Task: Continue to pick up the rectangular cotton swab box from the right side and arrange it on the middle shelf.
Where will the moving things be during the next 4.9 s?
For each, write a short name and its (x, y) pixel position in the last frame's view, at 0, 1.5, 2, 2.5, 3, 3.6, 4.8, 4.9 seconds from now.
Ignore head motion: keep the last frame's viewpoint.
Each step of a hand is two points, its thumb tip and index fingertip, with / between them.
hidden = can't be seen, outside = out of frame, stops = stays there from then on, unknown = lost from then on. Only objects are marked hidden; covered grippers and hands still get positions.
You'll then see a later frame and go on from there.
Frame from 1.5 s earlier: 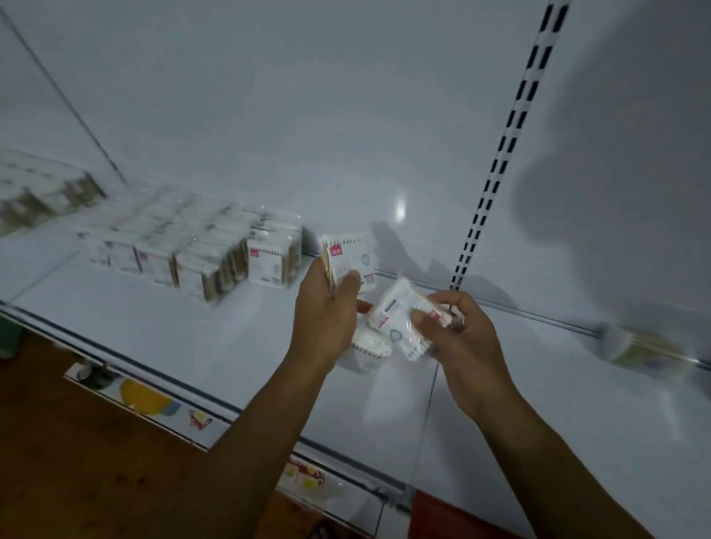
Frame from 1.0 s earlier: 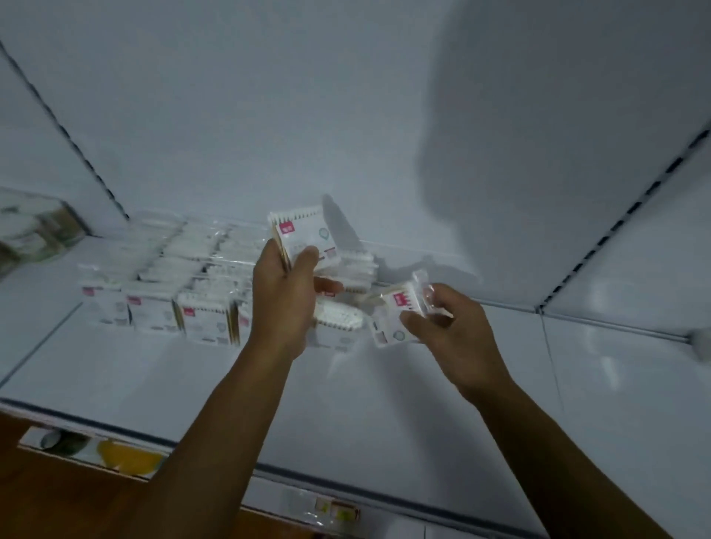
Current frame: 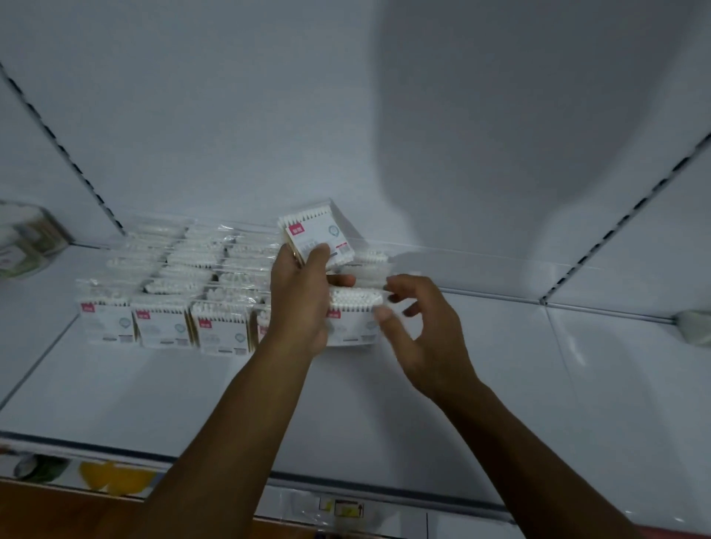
rectangular cotton swab pack: (318, 236) (352, 329) (341, 346) (327, 325) hidden hidden hidden hidden
heart-shaped cotton swab box: (695, 327) (695, 327) (695, 327) (695, 327) (695, 327) (695, 327) (691, 360) (683, 362)
left hand: (325, 245)/(326, 235) (344, 326)/(335, 287) (334, 352)/(330, 310) (454, 327)/(448, 264) outside outside outside outside
right hand: (378, 304)/(384, 281) (352, 344)/(374, 330) (335, 366)/(364, 348) (422, 352)/(459, 304) outside outside outside outside

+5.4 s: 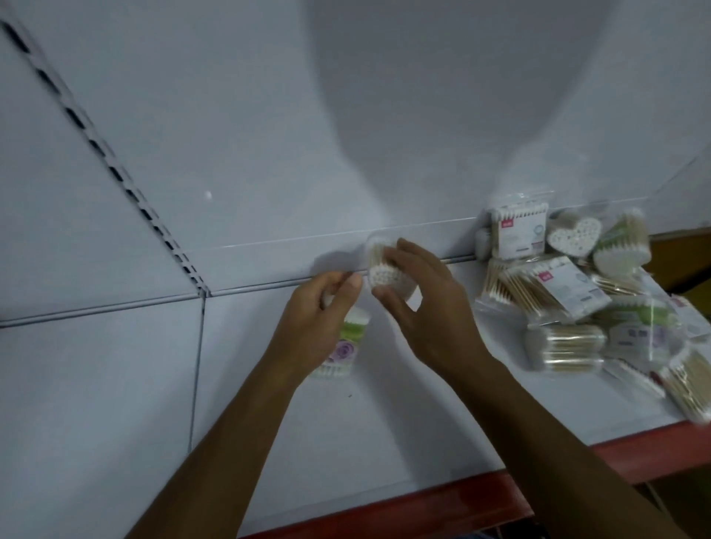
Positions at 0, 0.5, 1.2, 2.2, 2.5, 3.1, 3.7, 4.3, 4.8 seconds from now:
heart-shaped cotton swab box: (342, 340) (236, 398) outside outside outside outside outside outside outside
heart-shaped cotton swab box: (389, 270) (213, 338) outside hidden outside outside hidden hidden hidden
left hand: (354, 272)/(363, 278) (221, 352)/(234, 333) outside unknown
right hand: (376, 288)/(386, 250) (211, 367)/(232, 296) outside outside outside outside unknown

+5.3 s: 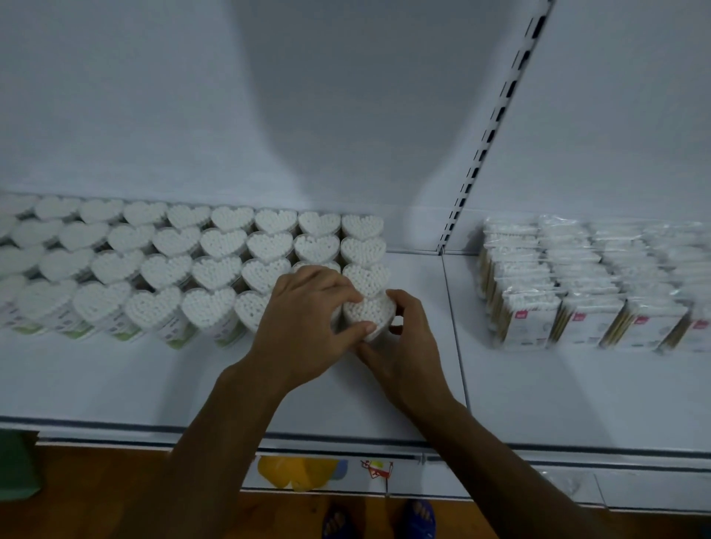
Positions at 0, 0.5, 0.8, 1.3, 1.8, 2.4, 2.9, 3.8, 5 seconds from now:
heart-shaped cotton swab box: (369, 313) (291, 300) (291, 300) hidden hidden hidden hidden hidden hidden
left hand: (371, 324)/(359, 303) (509, 281)/(482, 232) outside outside outside outside outside outside outside
right hand: (346, 340)/(383, 292) (511, 302)/(530, 259) outside outside outside outside outside outside outside

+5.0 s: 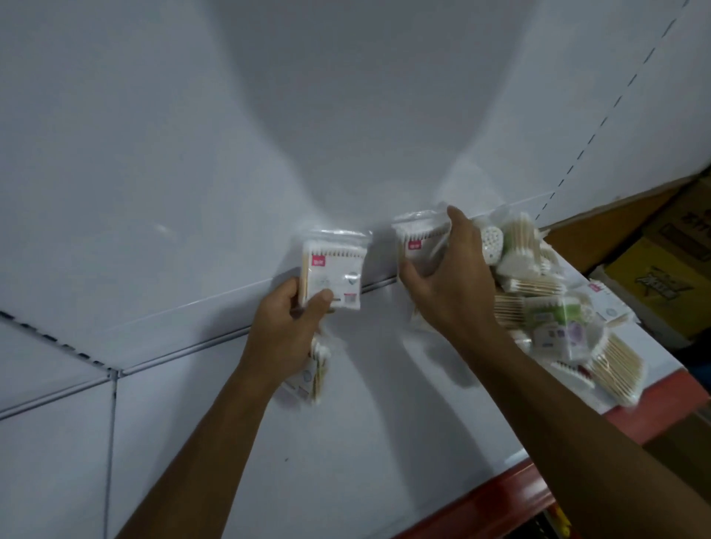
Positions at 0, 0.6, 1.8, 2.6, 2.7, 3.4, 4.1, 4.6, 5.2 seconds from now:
rectangular cotton swab pack: (309, 370) (158, 457) outside outside outside outside outside outside outside
rectangular cotton swab pack: (333, 272) (90, 350) outside outside outside outside outside outside outside
rectangular cotton swab pack: (422, 242) (204, 369) outside outside stops
left hand: (324, 289)/(328, 283) (97, 363)/(122, 344) outside outside outside outside outside outside outside
right hand: (396, 253)/(450, 206) (196, 379)/(219, 313) outside outside outside outside outside outside outside

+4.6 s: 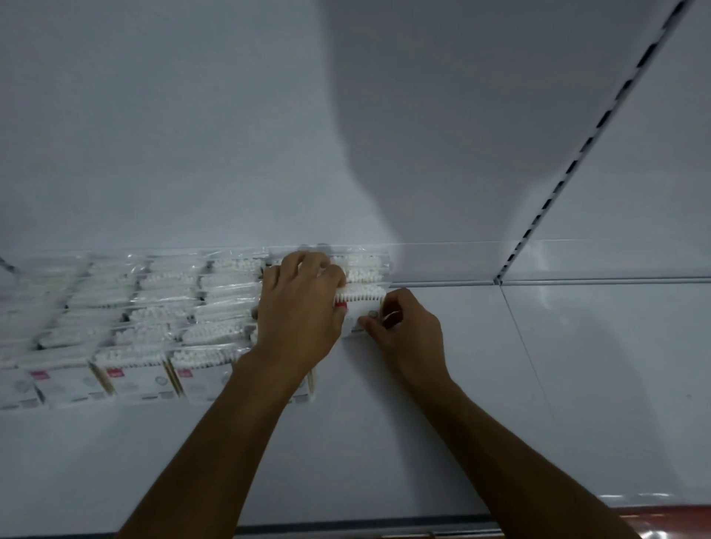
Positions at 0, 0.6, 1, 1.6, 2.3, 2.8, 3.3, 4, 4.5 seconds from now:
heart-shaped cotton swab box: hidden hidden outside outside outside outside outside (632, 274) (321, 435)
heart-shaped cotton swab box: outside outside outside outside outside outside outside (649, 355) (428, 505)
left hand: (340, 311)/(338, 287) (366, 304)/(355, 270) outside/(658, 272) outside outside outside outside (692, 275)/(625, 278) (381, 424)/(331, 418)
right hand: (361, 318)/(381, 312) (373, 316)/(398, 288) (636, 339)/(675, 299) outside outside outside outside (703, 346)/(671, 339) outside/(430, 477)

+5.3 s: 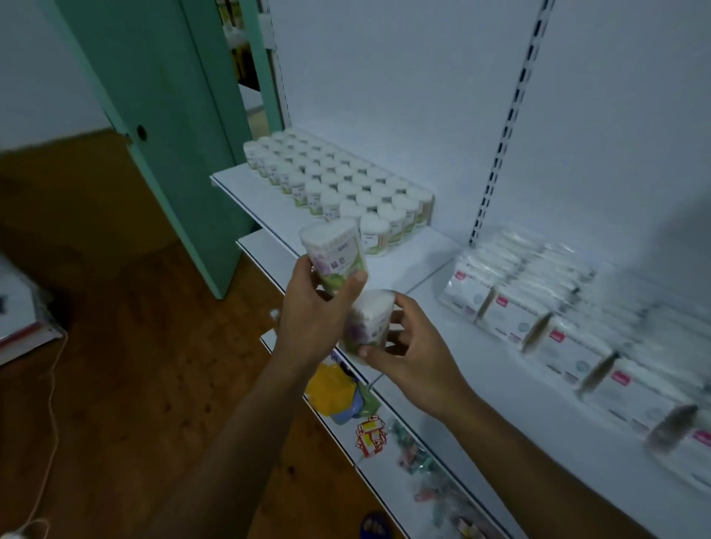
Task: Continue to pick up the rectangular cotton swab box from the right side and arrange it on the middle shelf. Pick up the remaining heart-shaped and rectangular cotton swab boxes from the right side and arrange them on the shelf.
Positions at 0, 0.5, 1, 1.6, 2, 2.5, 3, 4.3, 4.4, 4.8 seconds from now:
heart-shaped cotton swab box: (334, 255) (405, 164) (414, 149) (406, 149) (431, 172) (424, 221) (427, 223) hidden hidden hidden
heart-shaped cotton swab box: (368, 322) (423, 215) (446, 222) (438, 206) (438, 206) (438, 206) (438, 206) hidden hidden hidden
left hand: (361, 268)/(337, 251) (417, 181)/(409, 169) (418, 165)/(416, 157) (412, 168)/(407, 152) (428, 192)/(439, 174) (413, 207)/(415, 216) (410, 212)/(425, 212) outside unknown
right hand: (355, 348)/(373, 294) (406, 217)/(430, 197) (426, 223)/(451, 217) (427, 215)/(457, 206) (409, 189)/(443, 174) (409, 238)/(433, 227) (417, 236)/(427, 238) outside outside unknown

